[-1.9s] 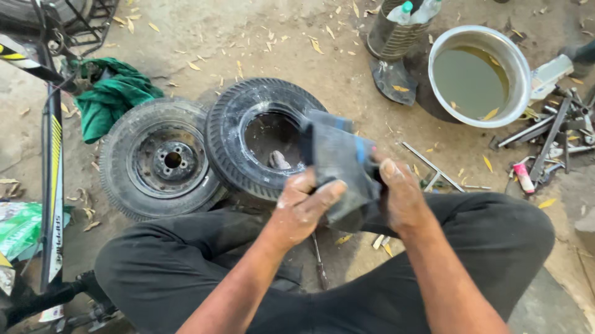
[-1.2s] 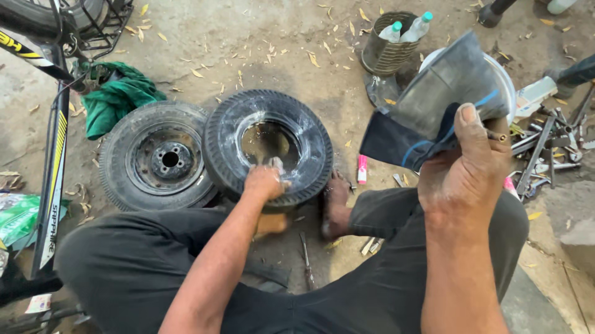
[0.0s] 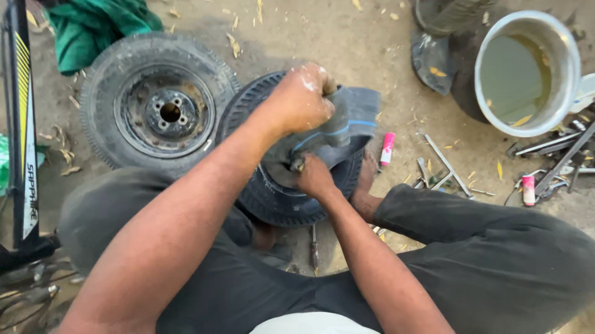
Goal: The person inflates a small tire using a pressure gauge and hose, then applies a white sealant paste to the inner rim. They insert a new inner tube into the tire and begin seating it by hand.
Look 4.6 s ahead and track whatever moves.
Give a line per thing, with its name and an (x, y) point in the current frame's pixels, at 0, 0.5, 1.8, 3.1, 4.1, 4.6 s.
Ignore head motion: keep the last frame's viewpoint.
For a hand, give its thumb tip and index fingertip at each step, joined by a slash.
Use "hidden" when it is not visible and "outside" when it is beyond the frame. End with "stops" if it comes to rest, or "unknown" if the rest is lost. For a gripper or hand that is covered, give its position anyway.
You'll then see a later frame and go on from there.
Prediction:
black inner tube with blue stripe: (333, 132) (357, 141) (323, 136) (312, 143) stops
left hand: (327, 106)/(334, 97) (341, 118)/(354, 110) (305, 105)/(302, 94) (268, 112)/(251, 80) (250, 116)/(251, 80) (255, 116)/(253, 76)
right hand: (296, 168)/(298, 156) (283, 166)/(280, 158) (262, 154)/(276, 141) (279, 128)/(275, 135) (284, 175)/(291, 171) (269, 169)/(271, 174)

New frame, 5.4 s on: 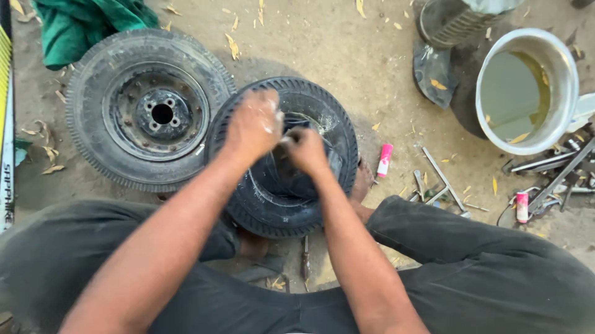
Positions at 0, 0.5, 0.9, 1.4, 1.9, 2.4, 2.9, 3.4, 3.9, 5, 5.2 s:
black inner tube with blue stripe: (290, 160) (306, 158) (303, 160) (309, 163) (307, 160) (309, 161) (312, 160) (311, 163) (301, 160) (309, 166) (309, 168)
left hand: (278, 118)/(271, 107) (292, 127)/(288, 143) (282, 120)/(288, 132) (279, 121)/(285, 125) (285, 119)/(292, 120) (302, 125)/(294, 125) (298, 116)/(297, 112) (307, 129)/(296, 127) (302, 122)/(298, 118) (304, 129)/(286, 135) (301, 126)/(286, 127)
right hand: (284, 139)/(284, 136) (318, 137)/(313, 126) (307, 151)/(303, 133) (315, 134)/(308, 123) (312, 135)/(311, 125) (319, 136)/(321, 126) (325, 147)/(337, 134) (323, 142)/(323, 136) (305, 152)/(309, 131) (326, 156)/(320, 141) (322, 153)/(315, 137)

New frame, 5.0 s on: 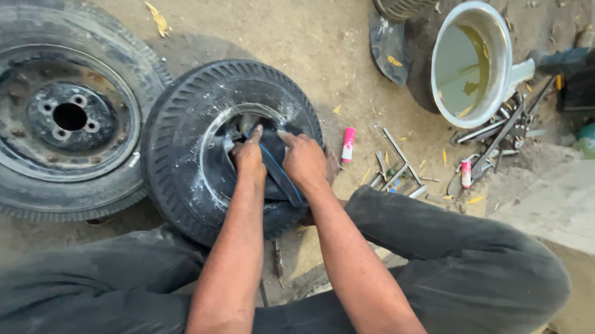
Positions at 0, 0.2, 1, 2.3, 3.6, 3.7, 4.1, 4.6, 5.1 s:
left hand: (261, 119)/(240, 125) (258, 117)/(239, 117) (256, 113)/(240, 109) (275, 124)/(262, 117) (271, 124)/(255, 118) (276, 130)/(256, 122) (267, 119)/(252, 110) (278, 128)/(253, 117) (270, 118)/(253, 106)
right hand: (289, 148)/(281, 132) (284, 145)/(275, 127) (289, 142)/(295, 142) (279, 141)/(289, 148) (279, 134)/(292, 143) (280, 135)/(292, 142) (277, 140)/(292, 146) (281, 142)/(288, 146) (276, 132)/(292, 136)

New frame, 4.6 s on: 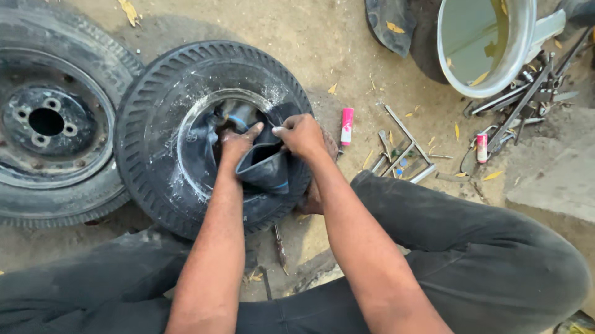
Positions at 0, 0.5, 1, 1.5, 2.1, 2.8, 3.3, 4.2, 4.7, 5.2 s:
black inner tube with blue stripe: (260, 153) (256, 150) (256, 152) (252, 129) (252, 129) (248, 119) stops
left hand: (266, 114)/(241, 103) (257, 104)/(239, 92) (254, 115)/(238, 108) (234, 122)/(235, 126) (245, 168)/(236, 166) (251, 174)/(233, 151) (246, 165)/(231, 155) (242, 168)/(239, 161) (240, 181)/(233, 167) (241, 187)/(232, 168)
right hand: (271, 128)/(279, 132) (264, 119)/(282, 121) (274, 144)/(272, 132) (272, 107)/(281, 120) (280, 109)/(280, 118) (268, 134)/(261, 120) (270, 130)/(265, 119) (264, 139)/(262, 125) (269, 138)/(269, 127) (273, 141)/(268, 128)

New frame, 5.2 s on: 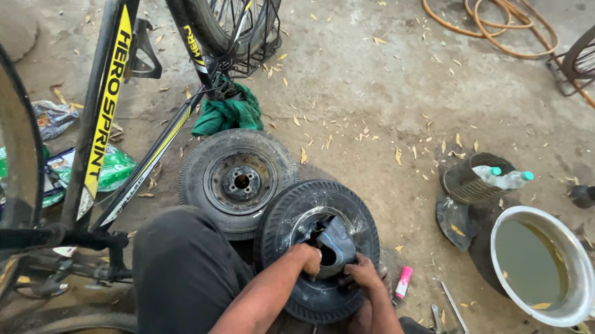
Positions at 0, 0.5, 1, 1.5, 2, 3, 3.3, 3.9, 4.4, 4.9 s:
left hand: (313, 283)/(311, 269) (325, 287)/(319, 271) (320, 278)/(319, 273) (326, 280)/(325, 273) (338, 277)/(331, 268) (286, 205)/(271, 187) (283, 218)/(270, 194) (286, 216)/(273, 192) (288, 213)/(275, 190) (290, 211)/(276, 188)
right hand: (345, 269)/(344, 259) (344, 270)/(343, 260) (344, 268)/(342, 260) (343, 271)/(342, 264) (365, 263)/(363, 256) (304, 224)/(301, 222) (306, 222)/(302, 218) (306, 222)/(312, 216) (303, 220)/(301, 219) (306, 217)/(304, 224)

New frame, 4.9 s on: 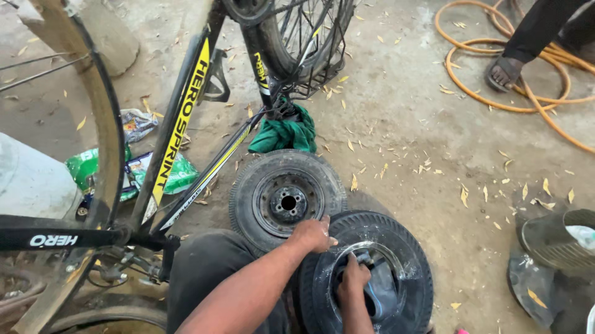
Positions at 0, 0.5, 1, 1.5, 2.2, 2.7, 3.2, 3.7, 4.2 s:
small black rimless tire: (366, 280) (355, 243) (361, 237) (364, 283) (359, 279) (358, 280) (356, 280) (353, 279) (357, 282)
left hand: (336, 244)/(324, 215) (341, 239)/(335, 224) (341, 239)/(339, 230) (344, 246)/(343, 226) (360, 317)/(354, 310) (382, 332)/(367, 323) outside/(364, 330) (381, 280)/(370, 275) (386, 294)/(381, 284)
right hand: (352, 251)/(349, 257) (338, 240)/(336, 244) (352, 246)/(350, 246) (397, 257)/(394, 256) outside/(484, 317) (501, 330)/(512, 308) (507, 328)/(518, 305) (417, 321)/(432, 299) (388, 277)/(405, 282)

